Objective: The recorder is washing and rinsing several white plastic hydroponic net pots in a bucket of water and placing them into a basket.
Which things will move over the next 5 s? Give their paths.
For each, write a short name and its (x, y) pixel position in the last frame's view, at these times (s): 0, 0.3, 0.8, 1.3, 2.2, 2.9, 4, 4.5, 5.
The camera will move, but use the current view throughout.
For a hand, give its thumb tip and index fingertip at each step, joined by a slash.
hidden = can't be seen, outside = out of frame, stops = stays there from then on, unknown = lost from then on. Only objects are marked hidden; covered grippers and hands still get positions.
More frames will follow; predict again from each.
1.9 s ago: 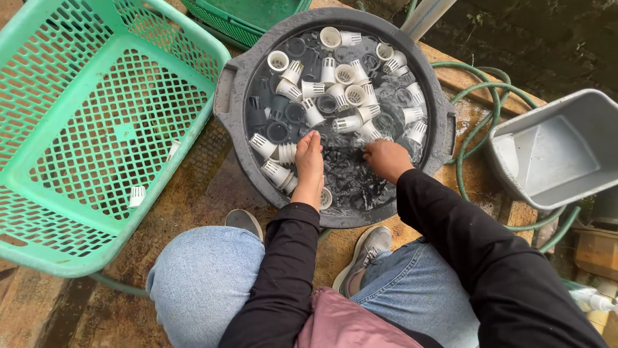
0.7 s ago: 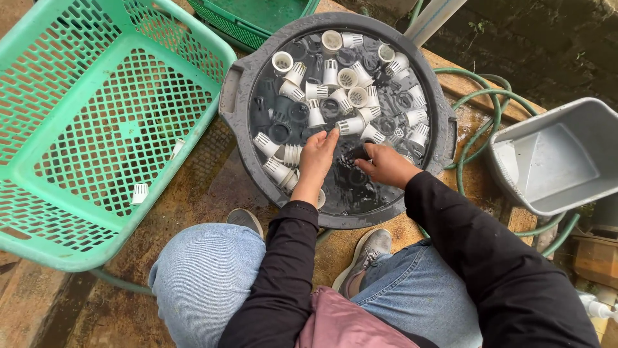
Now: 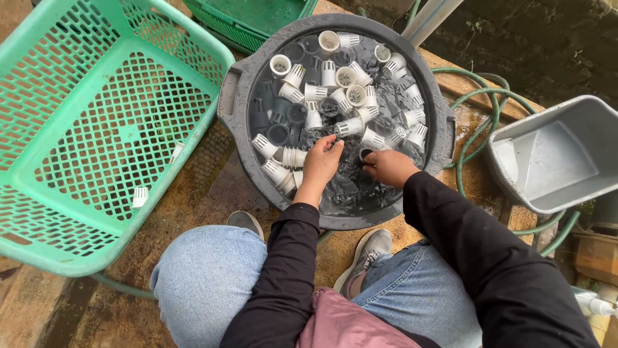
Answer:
black net pot: (367, 156) (360, 141) (349, 134) (228, 118) (159, 138) stops
white net pot: hidden hidden hidden (371, 168) (366, 164) (354, 163) (352, 170) (348, 169) (340, 164)
left hand: (342, 142)/(334, 136) (364, 152)/(356, 133) (334, 124)/(342, 137) (240, 122)/(235, 119) (356, 149)/(366, 157) (351, 164)/(347, 159) (350, 162)/(343, 169) (344, 165)/(342, 161) (330, 156)/(332, 168)
right hand: (364, 164)/(364, 157) (371, 134)/(367, 140) (366, 148)/(368, 138) (375, 171)/(367, 160) (376, 153)/(371, 154) (358, 182)/(358, 175) (349, 178)/(344, 178) (351, 166)/(350, 171) (338, 171)/(335, 172)

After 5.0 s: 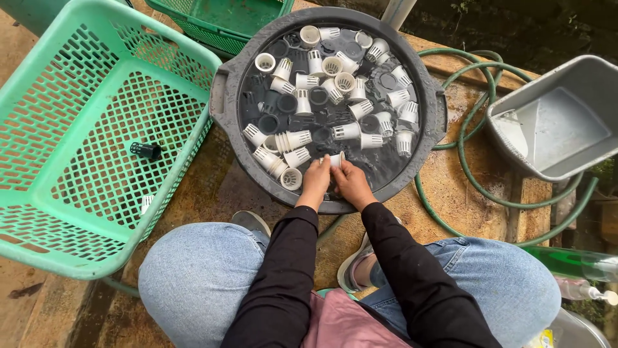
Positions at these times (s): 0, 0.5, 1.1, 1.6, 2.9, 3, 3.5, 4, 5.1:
white net pot: (334, 160) (333, 163) (328, 160) (343, 162) (342, 155) (346, 150) (343, 144) (356, 148) (345, 142)
left hand: (324, 154)/(328, 167) (321, 154)/(331, 170) (313, 150)/(328, 166) (344, 168)/(339, 156) (334, 150)/(336, 153) (336, 145)/(341, 146) (341, 147)/(336, 131) (352, 158)/(355, 141) (343, 147)/(336, 136)
right hand: (332, 167)/(330, 169) (333, 164)/(329, 167) (329, 167)/(326, 169) (353, 153)/(348, 162) (345, 152)/(341, 157) (351, 144)/(344, 151) (347, 145)/(338, 145) (367, 131)/(358, 145) (355, 137)/(349, 147)

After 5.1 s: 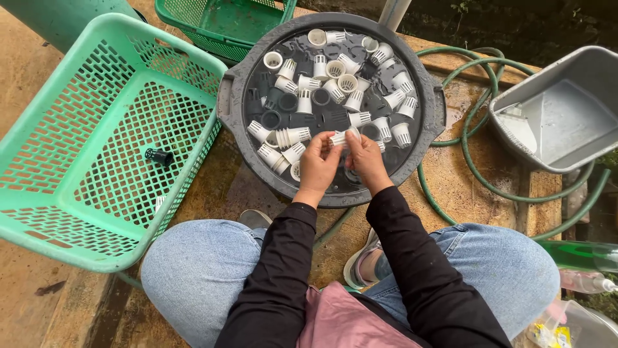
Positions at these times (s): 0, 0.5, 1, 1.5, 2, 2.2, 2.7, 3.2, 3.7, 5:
white net pot: (340, 138) (336, 135) (342, 133) (337, 138) (341, 142) (331, 148) (336, 141) (332, 138) (331, 140) (322, 158)
left hand: (337, 143)/(331, 133) (329, 142)/(325, 128) (334, 140)/(333, 130) (331, 142)/(327, 128) (341, 148)/(335, 137) (319, 136)/(324, 149) (325, 141)/(331, 136) (315, 134)/(328, 139) (314, 132)/(326, 139) (319, 167)/(315, 145)
right hand: (349, 134)/(345, 144) (360, 131)/(354, 132) (347, 135)/(344, 141) (345, 136)/(339, 142) (349, 140)/(344, 144) (331, 163)/(324, 156) (330, 148)/(337, 146) (328, 156)/(336, 143) (331, 154)/(331, 146) (346, 142)/(330, 146)

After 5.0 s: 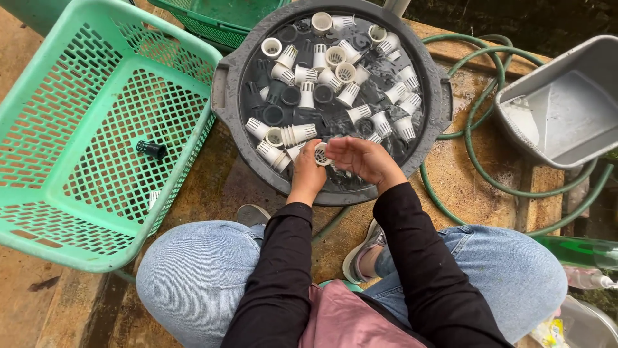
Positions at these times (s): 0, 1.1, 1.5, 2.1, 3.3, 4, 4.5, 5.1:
white net pot: (323, 154) (339, 148) (338, 158) (337, 139) (331, 136) (321, 132) (327, 135) (340, 146)
left hand: (320, 163)/(316, 141) (328, 143)/(338, 148) (325, 148)/(322, 151) (339, 144)/(338, 131) (319, 130)/(324, 136) (301, 128)/(318, 134) (307, 126)/(321, 122) (304, 132)/(307, 131)
right hand: (349, 138)/(332, 143) (357, 131)/(346, 141) (337, 153)/(335, 142) (348, 134)/(348, 132) (335, 142)/(331, 146) (324, 156)/(323, 135) (334, 143)/(335, 138) (337, 151)/(341, 147)

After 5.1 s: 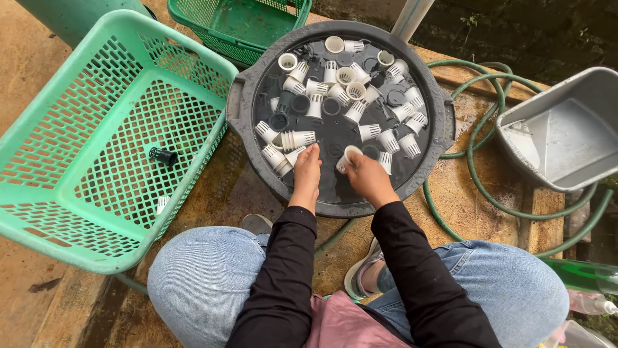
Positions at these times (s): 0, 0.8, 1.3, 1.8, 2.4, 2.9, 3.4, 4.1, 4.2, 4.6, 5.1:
white net pot: (349, 159) (340, 150) (347, 149) (351, 152) (331, 146) (337, 148) (345, 168) (351, 153) (351, 155) (334, 151) (340, 157)
left hand: (315, 145)/(317, 144) (325, 144)/(338, 158) (343, 156)/(339, 149) (348, 161)/(343, 147) (318, 143)/(329, 153) (320, 148)/(333, 155) (330, 152)/(331, 149) (347, 154)/(346, 145) (350, 157)/(350, 147) (315, 138)/(332, 139) (323, 140)/(336, 150)
right hand: (345, 164)/(349, 161) (348, 155)/(346, 149) (349, 156)/(349, 153) (355, 151)/(354, 160) (352, 151)/(346, 142) (343, 158)/(344, 144) (349, 166)/(350, 170) (364, 141)/(353, 158) (364, 141)/(351, 155) (391, 131)/(380, 133) (348, 156)/(349, 145)

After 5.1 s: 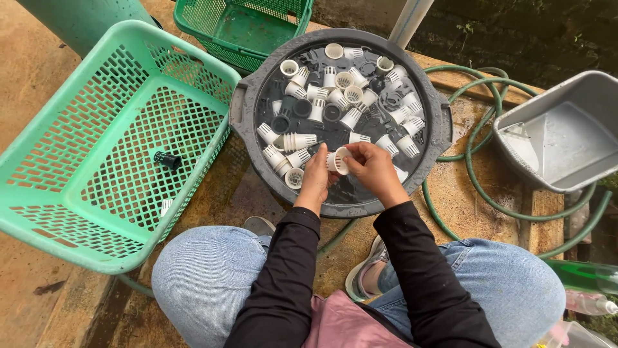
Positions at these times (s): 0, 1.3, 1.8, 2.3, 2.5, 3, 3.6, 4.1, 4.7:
white net pot: (338, 160) (343, 172) (347, 156) (292, 130) (226, 130) (234, 209) (234, 209) (234, 209) (207, 193)
white net pot: (400, 175) (400, 175) (382, 175) (369, 175) (365, 174) (349, 160) (277, 168) (188, 178) (188, 178)
left hand: (321, 143)/(334, 153) (315, 152)/(320, 158) (352, 168)/(349, 144) (295, 136)/(284, 127) (245, 131)/(220, 135) (328, 159)/(334, 169) (365, 244)/(358, 217) (288, 223)/(280, 204) (219, 177)/(216, 164)
right hand: (345, 158)/(346, 148) (345, 177)/(347, 175) (361, 149)/(356, 156) (371, 176)/(377, 165) (370, 182)/(375, 165) (355, 167)/(364, 158) (301, 168)/(306, 157) (230, 231)/(231, 222) (216, 194)/(218, 184)

